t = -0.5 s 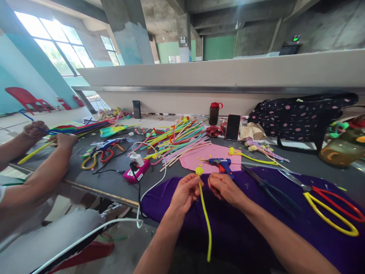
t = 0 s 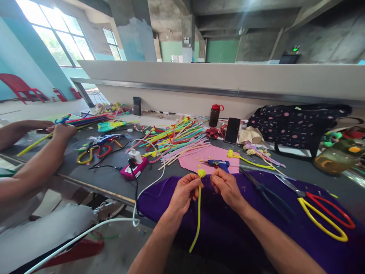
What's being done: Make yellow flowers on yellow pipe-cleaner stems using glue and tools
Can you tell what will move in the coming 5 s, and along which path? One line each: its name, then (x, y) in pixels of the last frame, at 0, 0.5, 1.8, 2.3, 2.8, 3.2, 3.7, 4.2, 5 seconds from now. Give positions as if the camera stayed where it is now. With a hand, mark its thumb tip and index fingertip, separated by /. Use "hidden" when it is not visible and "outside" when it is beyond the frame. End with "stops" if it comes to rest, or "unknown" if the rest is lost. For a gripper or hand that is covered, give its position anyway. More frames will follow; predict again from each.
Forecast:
yellow pipe-cleaner flower with stem: (201, 174) (203, 176) (205, 178) (199, 176) (205, 187) (209, 188) (201, 179) (197, 180) (198, 177)
left hand: (201, 180)/(200, 182) (202, 182)/(202, 183) (204, 185)/(203, 186) (200, 182)/(201, 186) (203, 189)/(203, 188) (205, 191)/(205, 191) (204, 186)/(203, 187) (204, 188)/(198, 188) (201, 183)/(200, 187)
right hand: (214, 177)/(214, 185) (209, 181)/(212, 177) (208, 183)/(210, 185) (207, 182)/(211, 185) (208, 182)/(206, 182) (213, 177)/(211, 178) (209, 180)/(208, 184) (210, 182)/(211, 189) (207, 185)/(206, 190)

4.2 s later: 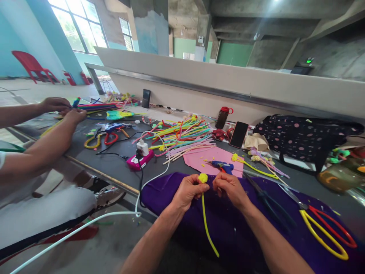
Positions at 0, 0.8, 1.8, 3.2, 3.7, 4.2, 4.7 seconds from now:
yellow pipe-cleaner flower with stem: (203, 178) (204, 175) (201, 170) (203, 172) (216, 154) (214, 160) (213, 159)
left hand: (210, 186)/(203, 187) (206, 182)/(205, 185) (203, 177)/(207, 178) (206, 178)/(209, 181) (216, 160)/(221, 164) (216, 166)/(221, 169) (213, 165)/(215, 170)
right hand: (216, 182)/(216, 188) (213, 185)/(211, 189) (210, 190)/(208, 188) (240, 148)/(238, 146) (240, 148)/(236, 145) (231, 153)/(228, 152) (224, 157)/(224, 164)

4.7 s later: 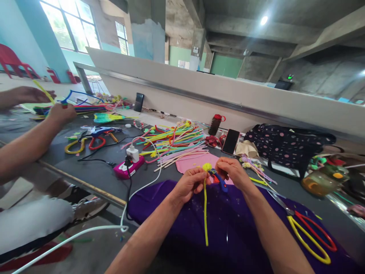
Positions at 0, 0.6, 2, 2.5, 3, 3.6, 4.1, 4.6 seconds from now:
dark green-handled scissors: (255, 199) (255, 199) (255, 199) (255, 199) (255, 199) (255, 199) (257, 201) (273, 199)
right hand: (218, 165)/(217, 172) (217, 165)/(215, 169) (255, 150)/(250, 149) (225, 161)/(223, 165) (238, 157)/(235, 156) (259, 196)/(259, 197) (255, 210)/(257, 202) (273, 202)/(267, 199)

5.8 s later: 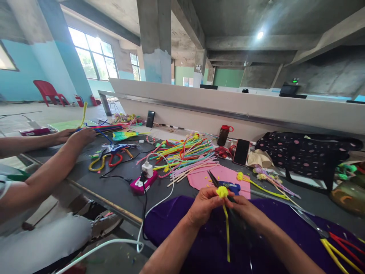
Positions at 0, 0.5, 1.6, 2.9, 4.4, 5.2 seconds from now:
yellow pipe-cleaner flower with stem: (222, 192) (214, 177) (214, 181) (208, 179) (210, 178) (208, 174)
dark green-handled scissors: (227, 196) (229, 191) (237, 194) (248, 205) (254, 207) (256, 204)
left hand: (223, 198)/(229, 201) (217, 184)/(219, 186) (219, 189)/(222, 191) (211, 185)/(208, 186) (209, 184)/(209, 185) (212, 180)/(210, 179)
right hand: (224, 202)/(223, 208) (234, 201)/(227, 193) (233, 211)/(235, 209) (245, 227)/(251, 232) (248, 230)/(255, 236) (247, 224)/(258, 232)

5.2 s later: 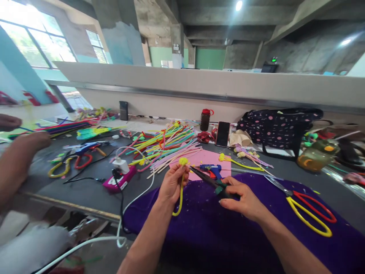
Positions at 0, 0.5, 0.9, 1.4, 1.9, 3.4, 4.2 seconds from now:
yellow pipe-cleaner flower with stem: (183, 162) (185, 165) (187, 166) (187, 166) (188, 166) (174, 165) (185, 169)
left hand: (187, 167)/(186, 167) (187, 170)/(185, 170) (187, 170)/(185, 170) (188, 171)/(186, 170) (187, 171)/(186, 170) (179, 174)/(178, 170) (187, 173)/(188, 173)
right hand: (222, 202)/(231, 207) (223, 205)/(231, 210) (222, 204)/(230, 209) (221, 203)/(229, 209) (221, 202)/(232, 209) (227, 208)/(236, 214) (225, 204)/(232, 210)

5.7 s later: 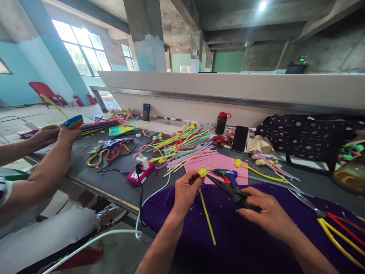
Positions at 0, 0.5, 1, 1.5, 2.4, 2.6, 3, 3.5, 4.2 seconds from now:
dark green-handled scissors: (237, 195) (240, 195) (236, 198) (236, 198) (236, 198) (238, 198) (240, 200) stops
left hand: (204, 178)/(204, 176) (205, 180)/(208, 177) (202, 176)/(201, 176) (204, 179)/(203, 176) (203, 180)/(205, 177) (203, 180)/(207, 177) (204, 182)/(208, 177) (203, 178)/(202, 178) (205, 183)/(205, 183)
right hand: (242, 211)/(254, 221) (247, 212)/(253, 219) (242, 215)/(253, 222) (241, 216)/(254, 222) (241, 214)/(252, 223) (243, 214)/(252, 222) (244, 213)/(253, 222) (247, 216)/(260, 223) (249, 217)/(262, 224)

